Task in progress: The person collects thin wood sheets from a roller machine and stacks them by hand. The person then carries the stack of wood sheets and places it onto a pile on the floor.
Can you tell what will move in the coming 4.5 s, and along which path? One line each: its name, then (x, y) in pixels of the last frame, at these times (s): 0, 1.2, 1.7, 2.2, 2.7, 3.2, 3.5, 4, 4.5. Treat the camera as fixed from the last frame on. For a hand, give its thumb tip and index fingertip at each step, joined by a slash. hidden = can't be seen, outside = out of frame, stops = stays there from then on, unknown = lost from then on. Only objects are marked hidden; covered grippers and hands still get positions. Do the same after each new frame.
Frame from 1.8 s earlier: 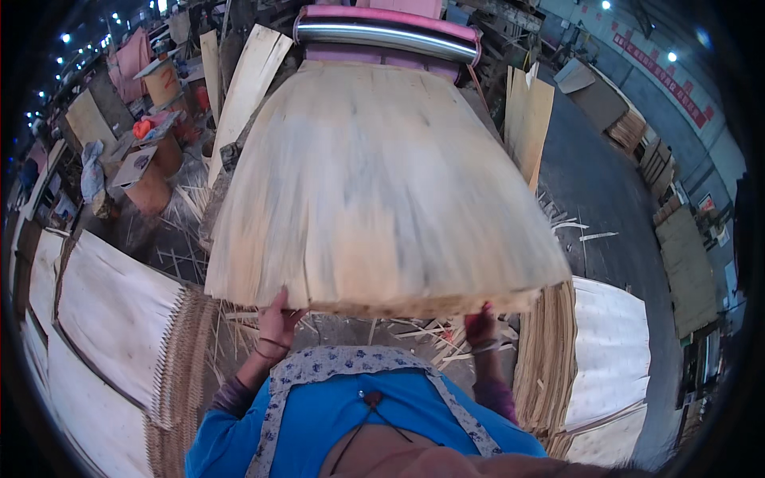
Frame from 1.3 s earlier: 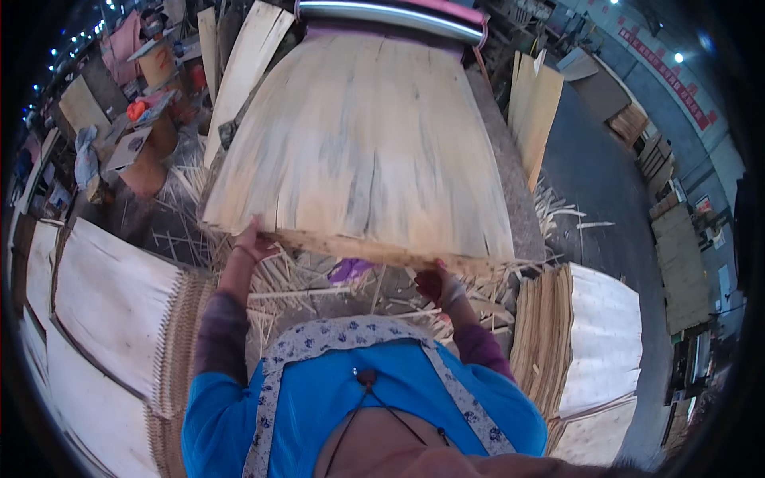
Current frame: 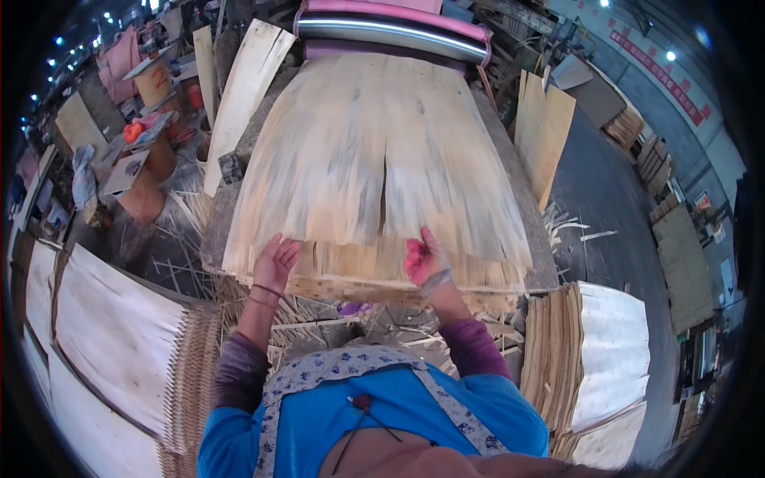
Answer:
gray-streaked wood sheet: (382, 143) (367, 57) (367, 57) hidden hidden hidden hidden hidden hidden
gray-streaked wood sheet: (378, 261) (364, 172) (310, 151) (325, 119) (346, 95) (287, 46) (287, 46) (287, 46) hidden
gray-streaked wood sheet: hidden hidden hidden (342, 256) (342, 256) (343, 180) (317, 160) (327, 136) (347, 109)
left hand: (275, 242)/(282, 236) (246, 252)/(234, 251) (214, 217)/(209, 206) (223, 241)/(219, 234) (256, 262)/(243, 252) (242, 245)/(232, 252) (219, 224)/(215, 223) (218, 240)/(218, 239) (255, 262)/(238, 252)
right hand: (429, 230)/(411, 242) (417, 230)/(401, 232) (358, 271)/(339, 281) (375, 219)/(366, 218) (384, 145)/(377, 149) (388, 212)/(372, 219) (360, 268)/(342, 283) (368, 225)/(352, 240) (375, 159)/(368, 163)

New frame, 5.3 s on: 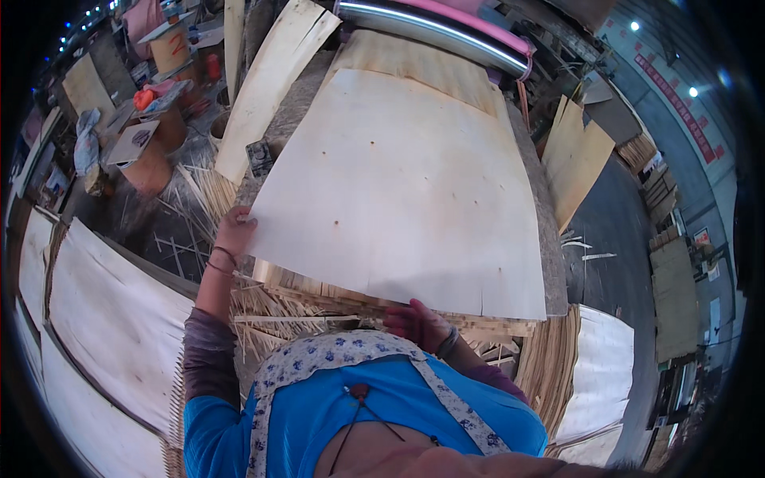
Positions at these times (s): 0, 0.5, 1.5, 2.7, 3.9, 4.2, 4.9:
white wood sheet with small knots: (404, 185) (411, 166) (413, 89) hidden hidden hidden hidden
gray-streaked wood sheet: hidden (369, 295) (369, 295) (407, 151) hidden hidden hidden
wide cracked gray-streaked wood sheet: hidden hidden hidden (393, 280) (411, 150) (468, 152) (453, 125)
narrow tapered wood strip: hidden hidden hidden hidden hidden (281, 117) (303, 147)
left hand: (254, 221)/(251, 212) (250, 237)/(247, 229) (284, 265)/(270, 248) (259, 227)/(264, 226) (314, 223)/(305, 216) (189, 203)/(187, 197) (219, 280)/(226, 270)
right hand: (415, 299)/(390, 310) (429, 273)/(410, 283) (412, 182)/(404, 182) (441, 250)/(431, 260) (458, 272)/(444, 283) (508, 286)/(500, 285) (427, 235)/(420, 249)

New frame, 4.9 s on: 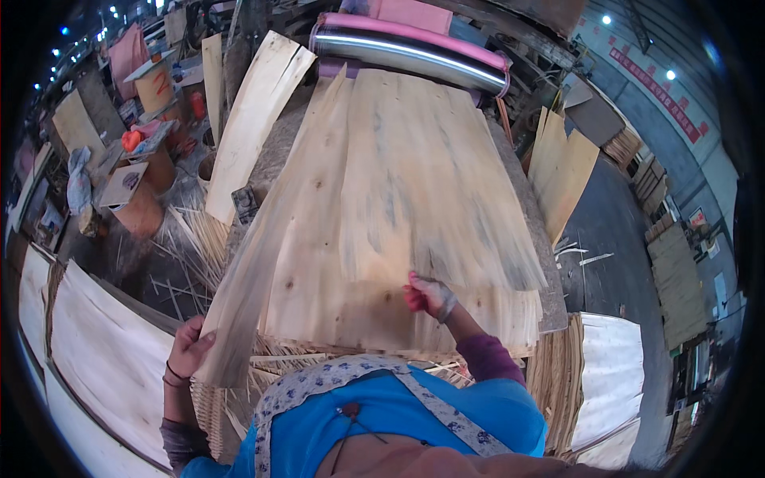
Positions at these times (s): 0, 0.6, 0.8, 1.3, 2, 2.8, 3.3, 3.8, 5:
wide cracked gray-streaked wood sheet: (424, 179) (439, 120) (439, 120) (439, 120) hidden hidden hidden hidden hidden
narrow tapered wood strip: (273, 221) (290, 233) (285, 249) (295, 248) (383, 178) (373, 102) (373, 102) hidden hidden
knotty wood sheet with brown streaks: (371, 293) (371, 293) (371, 293) (371, 293) (371, 293) (371, 293) (392, 223) (393, 221) (393, 116)
knotty tan wood sheet: hidden hidden hidden hidden hidden hidden hidden (366, 345) (389, 241)
left hand: (213, 337)/(218, 327) (234, 398)/(231, 384) (229, 407)/(226, 394) (250, 306)/(256, 297) (293, 305)/(294, 301) (289, 322)/(277, 311) (276, 303)/(265, 295) (256, 297)/(251, 291) (268, 305)/(259, 297)
right hand: (415, 274)/(409, 288) (364, 223)/(354, 231) (322, 302)/(306, 307) (334, 347)/(311, 331) (366, 255)/(362, 256) (396, 263)/(388, 263) (409, 347)/(394, 358) (421, 326)/(406, 341) (393, 296)/(377, 299)

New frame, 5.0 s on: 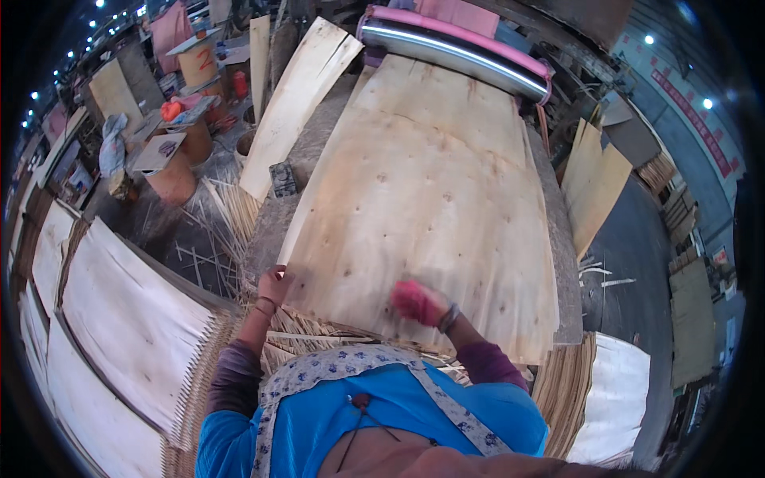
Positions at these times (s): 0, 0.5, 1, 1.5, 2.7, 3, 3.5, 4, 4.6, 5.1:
knotty tan wood sheet: (421, 227) (422, 211) (435, 170) (440, 131) (445, 75) hidden hidden hidden hidden hidden
knotty tan wood sheet: hidden hidden (414, 300) (414, 300) (440, 208) (459, 173) (478, 125) (478, 125) (478, 125) hidden
knotty wood sheet with brown streaks: hidden hidden hidden hidden hidden (418, 306) (418, 306) (429, 233) (435, 214) (447, 166)
left hand: (292, 278)/(283, 269) (277, 248)/(275, 245) (287, 274)/(284, 267) (299, 290)/(290, 277) (291, 257)/(292, 252) (300, 252)/(298, 241) (304, 288)/(292, 271) (306, 277)/(297, 269) (285, 268)/(281, 261) (287, 281)/(283, 273)
right hand: (417, 283)/(401, 285) (437, 332)/(417, 338) (450, 254)/(437, 261) (445, 206)/(439, 204) (448, 324)/(438, 327) (458, 263)/(448, 269) (446, 212)/(440, 210) (426, 317)/(410, 322) (445, 345)/(423, 354) (453, 242)/(447, 245)

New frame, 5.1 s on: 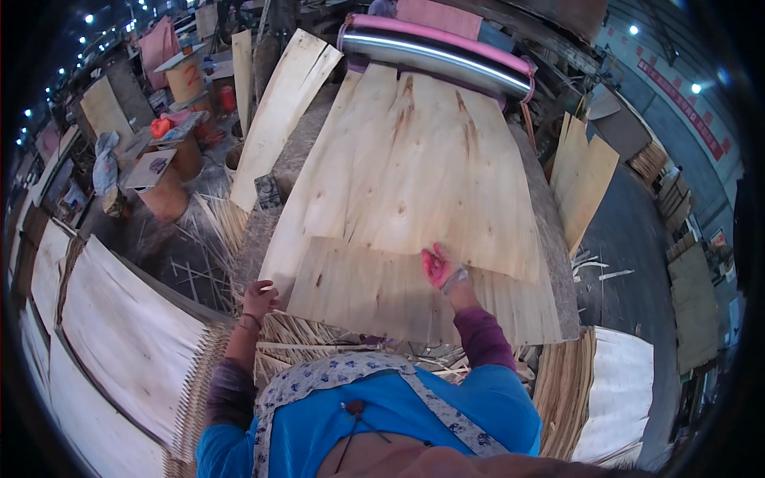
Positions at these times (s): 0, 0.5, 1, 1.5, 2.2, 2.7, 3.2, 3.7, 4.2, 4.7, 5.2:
knotty wood sheet with brown streaks: (418, 167) (418, 113) (418, 113) (418, 113) hidden hidden hidden hidden hidden hidden hidden
smooth tan wood sheet: (406, 293) (406, 293) (406, 293) (420, 207) (430, 151) (427, 119) (427, 119) hidden hidden hidden hidden
pale cracked wood sheet: hidden hidden hidden hidden (395, 264) (400, 231) (401, 206) (389, 187) (403, 148) (394, 101) (394, 101)
smooth pale wood sheet: hidden hidden hidden hidden hidden hidden hidden hidden (398, 272) (410, 236) (418, 208)
left hand: (275, 290)/(272, 282) (265, 297)/(252, 289) (304, 301)/(293, 286) (291, 278)/(294, 277) (285, 294)/(287, 287) (264, 293)/(254, 287) (249, 256)/(252, 259) (246, 277)/(247, 272) (257, 293)/(258, 291) (295, 291)/(282, 277) (288, 265)/(282, 260)
right hand: (439, 244)/(434, 248) (419, 227)/(409, 227) (425, 321)/(404, 324) (450, 323)/(426, 330) (448, 204)/(440, 205) (416, 257)/(397, 257) (410, 326)/(386, 335) (396, 284)/(378, 297) (407, 207)/(401, 209) (410, 273)/(400, 273) (412, 317)/(393, 324)

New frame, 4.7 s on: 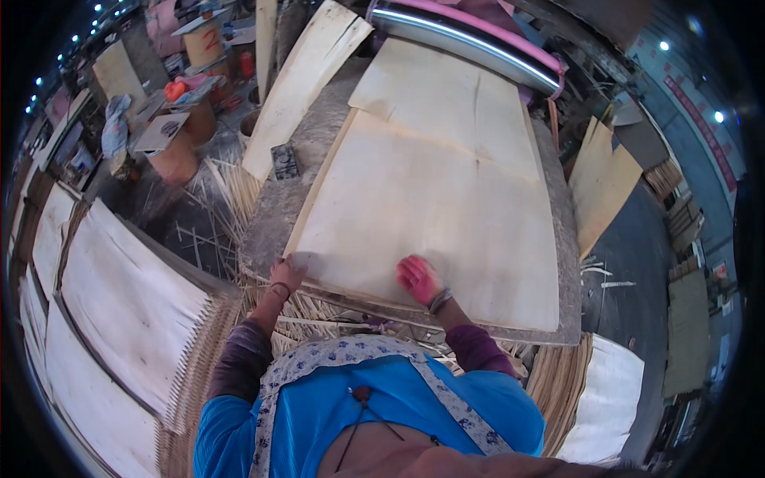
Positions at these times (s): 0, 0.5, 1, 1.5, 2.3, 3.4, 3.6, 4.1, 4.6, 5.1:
smooth pale wood sheet: (428, 221) (441, 195) (446, 177) (454, 134) (465, 82) hidden hidden hidden hidden hidden
smooth pale wood sheet: hidden hidden (391, 293) (391, 293) (448, 199) (456, 145) (456, 128) (481, 91) (481, 91) hidden
smooth pale wood sheet: hidden hidden hidden hidden hidden (430, 261) (430, 261) (444, 214) (452, 194) (445, 174)
left hand: (304, 267)/(291, 252) (300, 241)/(294, 236) (284, 250)/(281, 246) (290, 269)/(287, 262) (307, 252)/(302, 248) (296, 267)/(295, 262) (294, 267)/(291, 261) (308, 269)/(296, 261) (315, 239)/(308, 234) (288, 252)/(284, 247)
right hand: (424, 259)/(413, 258) (423, 305)/(403, 310) (435, 275)/(419, 287) (454, 199)/(443, 200) (426, 298)/(408, 302) (450, 215)/(434, 224) (451, 203)/(436, 204) (438, 271)/(424, 267) (432, 306)/(410, 313) (447, 267)/(428, 275)

